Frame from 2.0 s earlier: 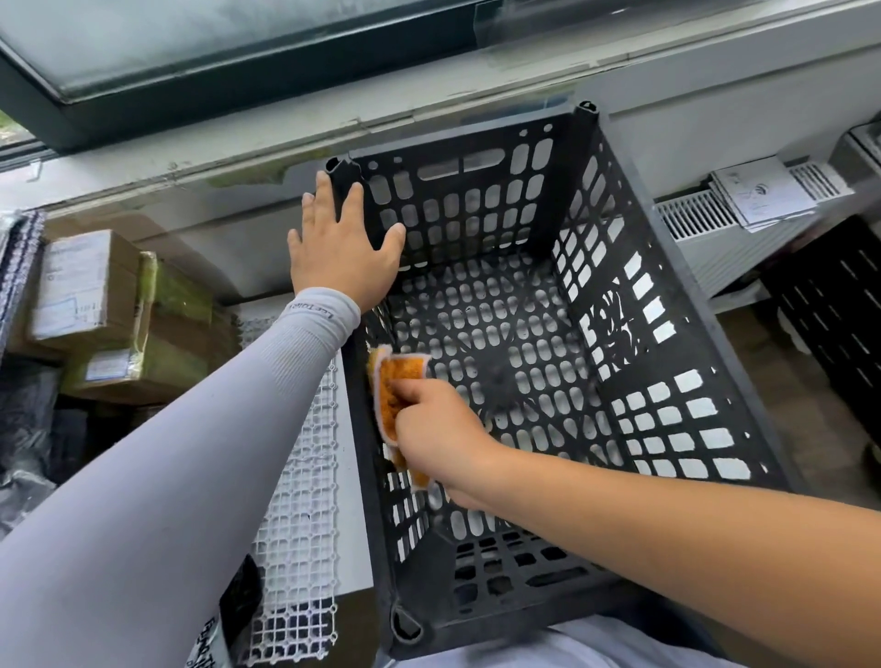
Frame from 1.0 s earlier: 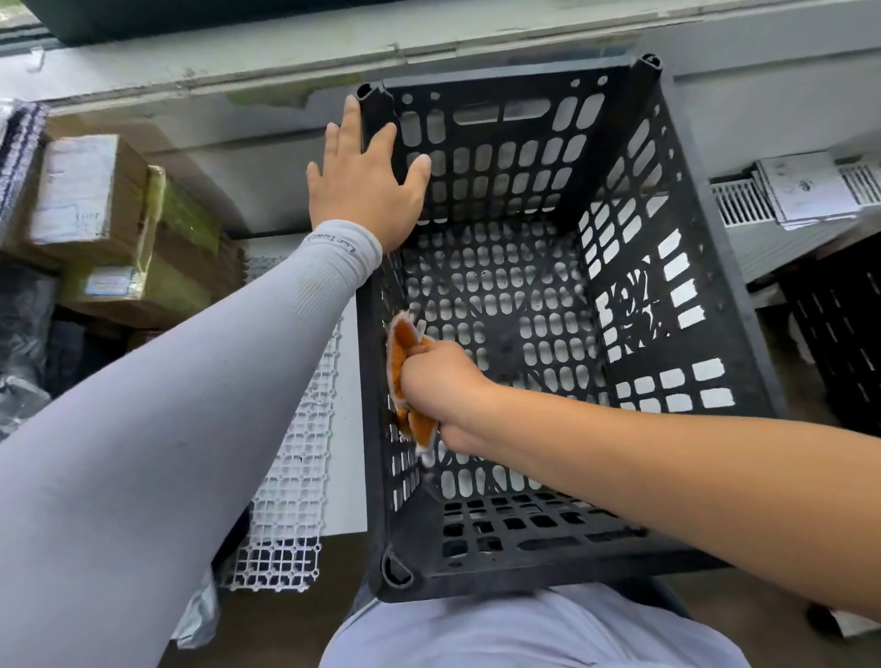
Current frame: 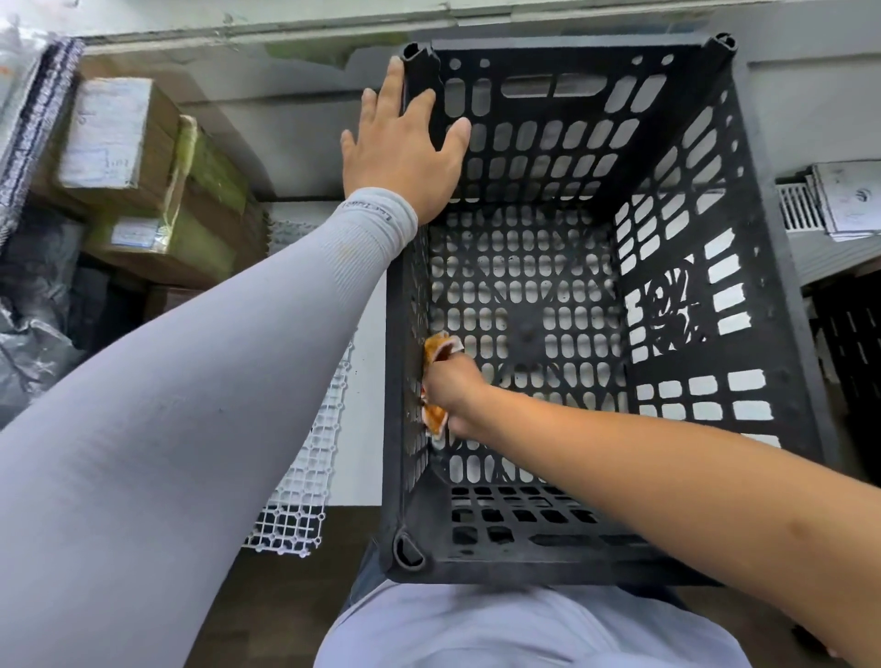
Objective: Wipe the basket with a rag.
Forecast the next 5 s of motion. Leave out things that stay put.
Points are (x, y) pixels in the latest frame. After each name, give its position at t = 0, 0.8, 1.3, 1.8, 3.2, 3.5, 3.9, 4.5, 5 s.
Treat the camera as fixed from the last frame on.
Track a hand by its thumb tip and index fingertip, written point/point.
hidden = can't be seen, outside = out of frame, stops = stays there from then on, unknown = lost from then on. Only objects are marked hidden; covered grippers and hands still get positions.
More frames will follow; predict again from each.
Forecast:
orange rag with white trim: (438, 386) (453, 391) (437, 418) (437, 426) (439, 473) (439, 487) (461, 488) (462, 494) (461, 523)
left hand: (462, 121)/(427, 94) (465, 122)/(430, 94) (458, 121)/(424, 94) (463, 116)/(428, 93) (457, 119)/(423, 91) (458, 138)/(427, 100) (454, 239)/(397, 161) (445, 254)/(392, 186) (451, 251)/(395, 184)
right hand: (428, 386)/(417, 376) (463, 395)/(434, 391) (437, 432)/(427, 422) (454, 429)/(432, 414) (462, 480)/(445, 486) (483, 496)/(457, 526) (462, 481)/(455, 507) (460, 481)/(455, 504) (442, 530)/(450, 538)

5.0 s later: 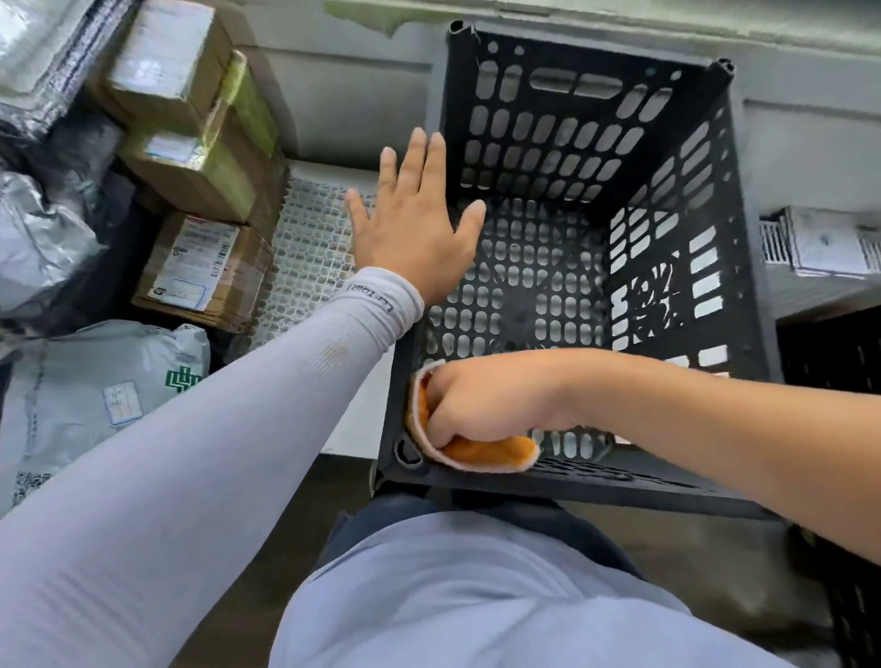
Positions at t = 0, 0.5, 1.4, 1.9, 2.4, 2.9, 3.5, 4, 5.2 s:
orange rag with white trim: (454, 434) (426, 418) (440, 413) (584, 448) (523, 427) (575, 444) (573, 446) (716, 334) (713, 121)
left hand: (474, 199)/(431, 133) (476, 206)/(429, 137) (457, 191)/(432, 130) (449, 191)/(430, 131) (457, 199)/(431, 137) (445, 202)/(431, 134) (446, 205)/(431, 135) (449, 209)/(432, 136) (466, 197)/(455, 109)
right hand: (437, 438)/(443, 446) (445, 478)/(437, 476) (430, 481)/(435, 409) (544, 509)/(607, 439) (433, 509)/(529, 422) (534, 516)/(585, 438) (636, 502)/(606, 445) (659, 396)/(715, 348) (645, 211)/(715, 132)

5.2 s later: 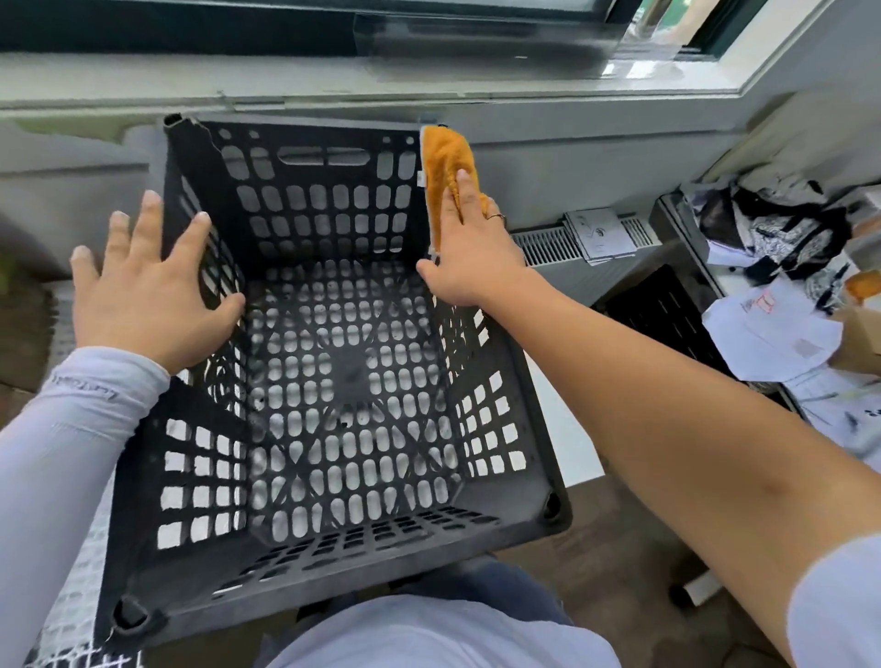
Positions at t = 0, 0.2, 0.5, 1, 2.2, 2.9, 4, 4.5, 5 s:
orange rag with white trim: (445, 176) (443, 162) (446, 163) (457, 234) (449, 212) (453, 202) (239, 126) (387, 125) (244, 124)
right hand: (421, 261)/(453, 184) (415, 241)/(449, 165) (421, 251)/(453, 172) (429, 334)/(469, 242) (464, 272)/(470, 189) (459, 237)/(478, 184) (222, 163)/(203, 89) (413, 160)/(408, 96) (255, 159)/(239, 94)

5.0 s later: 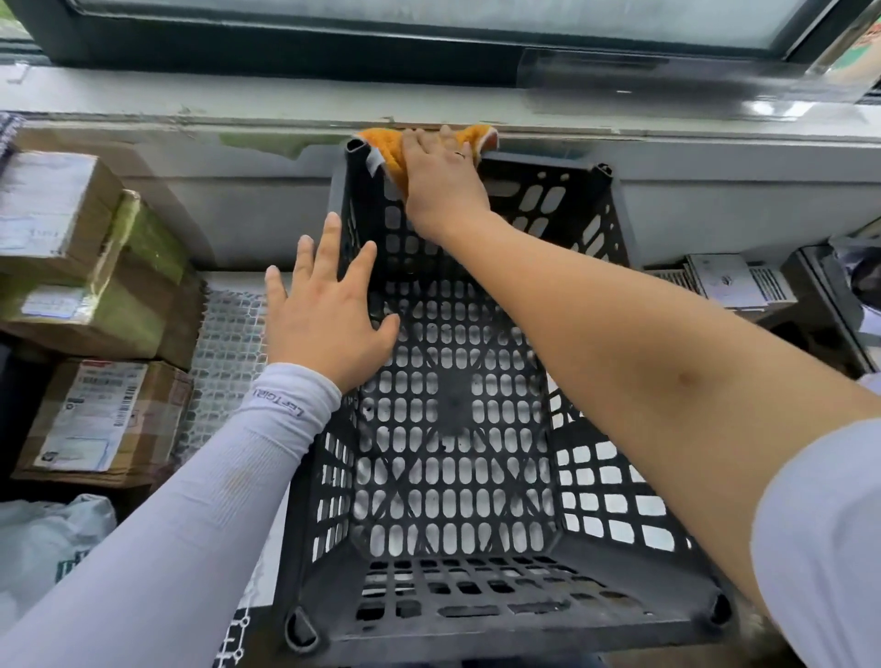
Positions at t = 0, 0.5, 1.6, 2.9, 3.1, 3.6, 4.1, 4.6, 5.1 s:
orange rag with white trim: (413, 152) (560, 166) (617, 315) (643, 445) (664, 516) (618, 573) (467, 603) (292, 573) (310, 454)
left hand: (394, 309)/(366, 235) (394, 309)/(366, 237) (391, 314)/(365, 243) (387, 315)/(359, 246) (388, 318)/(366, 247) (392, 319)/(375, 249) (393, 319)/(374, 250) (400, 309)/(375, 246) (389, 269)/(364, 242)
right hand: (417, 185)/(413, 123) (570, 200)/(568, 147) (600, 369)/(637, 306) (668, 491)/(664, 417) (699, 568)/(690, 488) outside/(599, 597) outside/(480, 625) outside/(263, 597) (259, 535)/(277, 453)

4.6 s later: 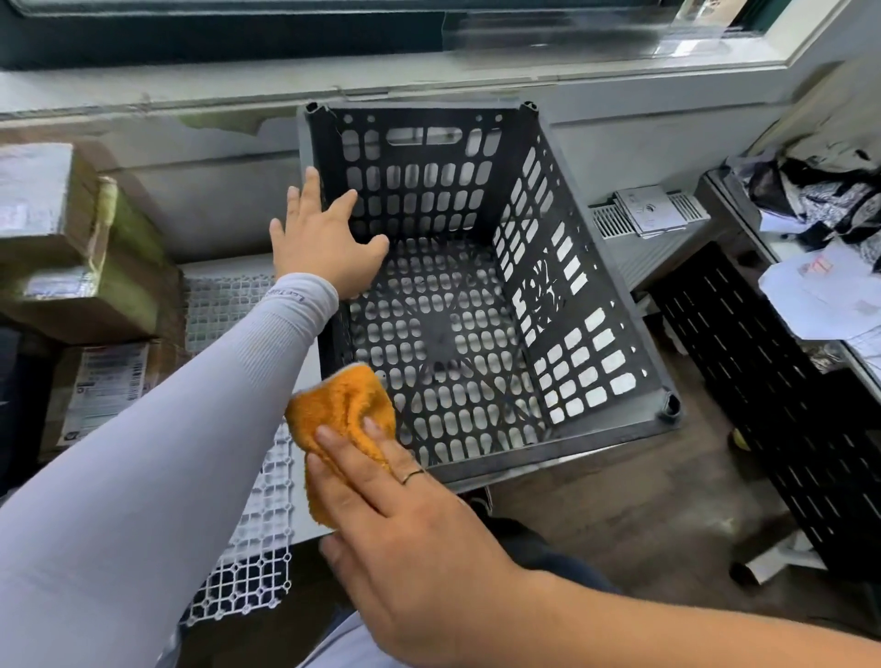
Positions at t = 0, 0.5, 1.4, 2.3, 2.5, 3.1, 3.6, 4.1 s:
orange rag with white trim: (340, 427) (332, 349) (312, 172) (412, 122) (466, 120) (508, 192) (521, 221) (509, 235)
left hand: (381, 237)/(348, 190) (367, 198)/(337, 189) (324, 188)/(287, 165) (338, 239)/(293, 180) (339, 239)/(297, 178) (373, 245)/(318, 177) stops
right hand: (330, 532)/(320, 451) (304, 413)/(302, 358) (306, 279)/(278, 197) (424, 128)/(427, 88) (478, 132)/(477, 86) (516, 220)/(509, 195) (507, 258)/(516, 254) (507, 290)/(503, 288)

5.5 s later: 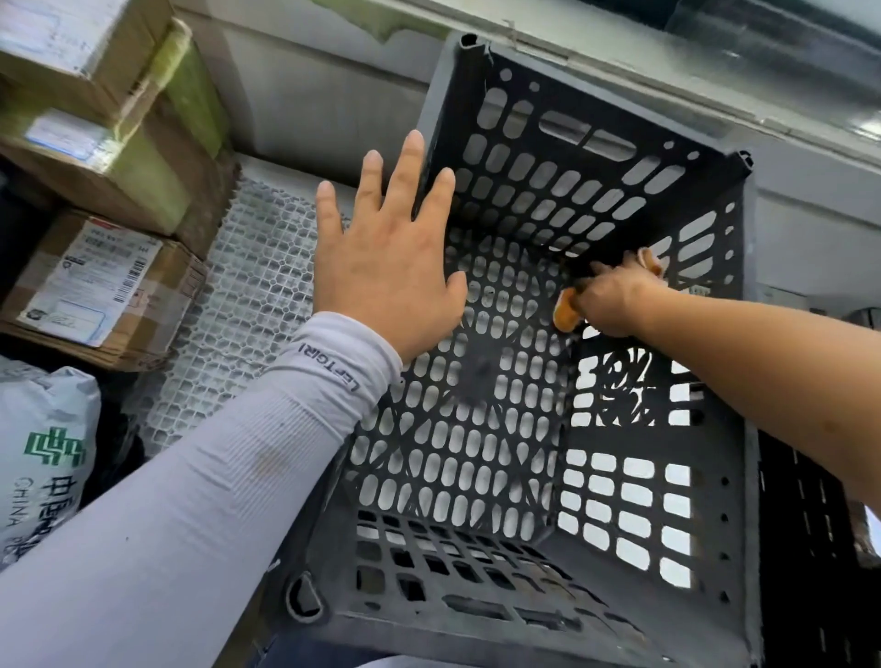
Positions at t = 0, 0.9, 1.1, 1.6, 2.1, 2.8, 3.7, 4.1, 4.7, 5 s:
orange rag with white trim: (592, 296) (600, 419) (592, 415) (609, 290) (599, 336) (487, 365) (482, 344) (423, 431) (479, 271) (473, 303)
left hand: (463, 263)/(446, 157) (466, 263)/(449, 164) (467, 265)/(449, 166) (466, 262)/(450, 168) (465, 263)/(450, 171) (473, 267)/(453, 174) (476, 270)/(453, 178) (474, 270)/(454, 179) (471, 269)/(452, 182) (475, 269)/(459, 176)
right hand: (594, 313)/(582, 297) (583, 494)/(566, 452) (590, 467)/(572, 428) (597, 312)/(595, 281) (585, 377)/(580, 378) (444, 347)/(460, 307) (432, 341)/(453, 300) (393, 472)/(384, 411) (453, 271)/(465, 230) (415, 332)/(430, 280)

